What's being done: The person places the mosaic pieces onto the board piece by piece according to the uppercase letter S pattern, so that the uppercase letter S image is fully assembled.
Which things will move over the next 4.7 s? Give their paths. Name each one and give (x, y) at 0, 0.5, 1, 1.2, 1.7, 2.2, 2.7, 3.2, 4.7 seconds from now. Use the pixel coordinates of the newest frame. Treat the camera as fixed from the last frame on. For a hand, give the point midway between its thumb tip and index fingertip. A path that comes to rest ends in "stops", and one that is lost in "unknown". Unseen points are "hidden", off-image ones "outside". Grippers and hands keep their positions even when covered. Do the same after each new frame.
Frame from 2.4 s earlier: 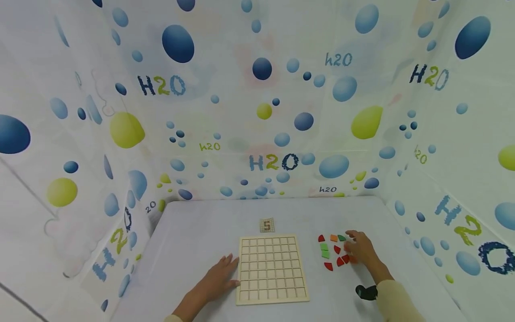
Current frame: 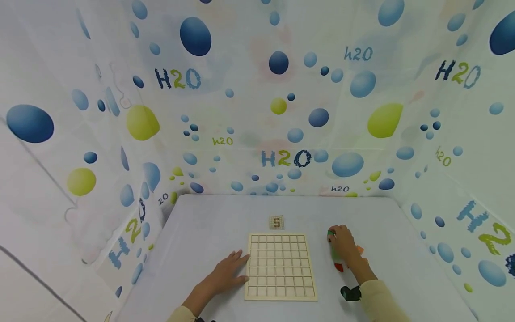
dark green quarter-circle mosaic piece: (332, 234) (299, 239) (288, 245) stops
right hand: (324, 233) (290, 241) (279, 246) (278, 247) (278, 248) (278, 248) (279, 248) (279, 247) (286, 245)

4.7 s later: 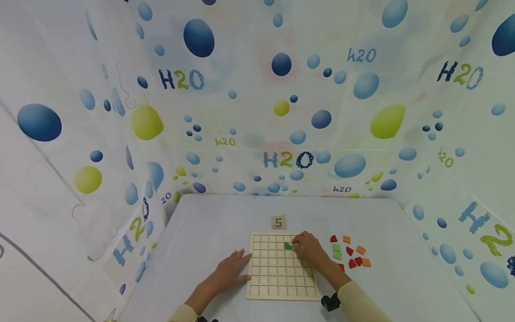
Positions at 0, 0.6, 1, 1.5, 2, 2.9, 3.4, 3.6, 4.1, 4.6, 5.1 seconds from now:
orange square mosaic piece: (347, 239) (347, 239) (347, 239) (346, 238) (347, 240) (338, 233) (304, 237) (292, 239) (281, 245) stops
right hand: (287, 245) (342, 238) (343, 241) (341, 239) (341, 239) (330, 233) (297, 237) (284, 239) (273, 244) stops

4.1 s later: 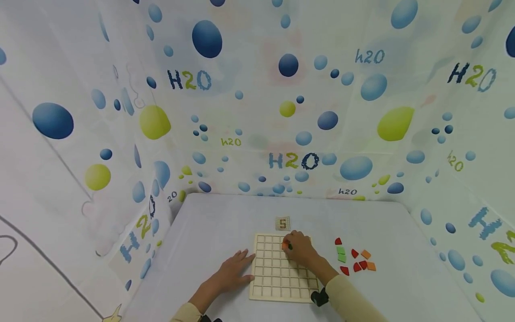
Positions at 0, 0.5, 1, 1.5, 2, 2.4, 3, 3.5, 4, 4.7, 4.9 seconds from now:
red quarter-circle mosaic piece: (338, 241) (338, 241) (338, 241) (338, 241) (338, 242) (338, 242) (337, 240) (338, 241) (317, 239) (279, 244) (276, 245)
right hand: (277, 245) (275, 248) (275, 248) (288, 242) (323, 235) (332, 242) (331, 241) (332, 242) (310, 240) (272, 245) (269, 246)

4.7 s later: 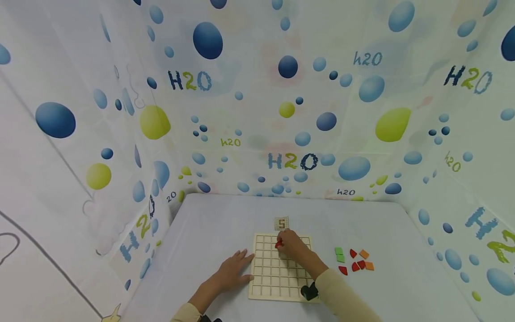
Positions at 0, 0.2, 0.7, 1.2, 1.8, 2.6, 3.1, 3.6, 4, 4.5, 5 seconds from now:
light green square mosaic piece: (339, 250) (339, 250) (339, 250) (339, 250) (339, 250) (338, 249) (339, 249) (339, 248) (339, 247) (321, 246) (313, 240)
right hand: (272, 245) (268, 246) (267, 248) (270, 249) (293, 242) (331, 249) (332, 248) (332, 248) (331, 248) (314, 246) (306, 240)

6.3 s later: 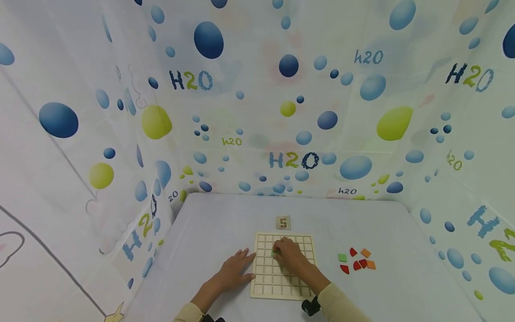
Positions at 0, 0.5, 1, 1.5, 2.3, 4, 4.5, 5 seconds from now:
right hand: (267, 255) (267, 254) (269, 254) (268, 254) (316, 245) (347, 252) (345, 252) (342, 250)

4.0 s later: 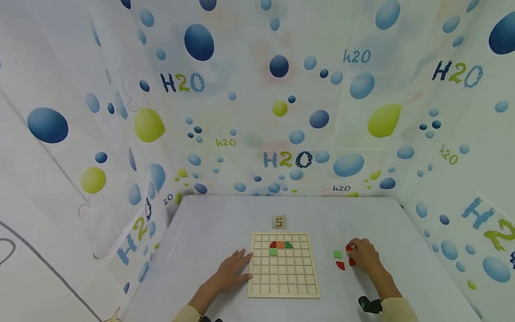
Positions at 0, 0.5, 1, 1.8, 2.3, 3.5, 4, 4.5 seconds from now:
red quarter-circle mosaic piece: (349, 248) (346, 247) (344, 246) (299, 249) (275, 258) stops
right hand: (343, 248) (340, 249) (337, 247) (291, 251) (268, 262) (266, 261) (266, 262) (272, 259)

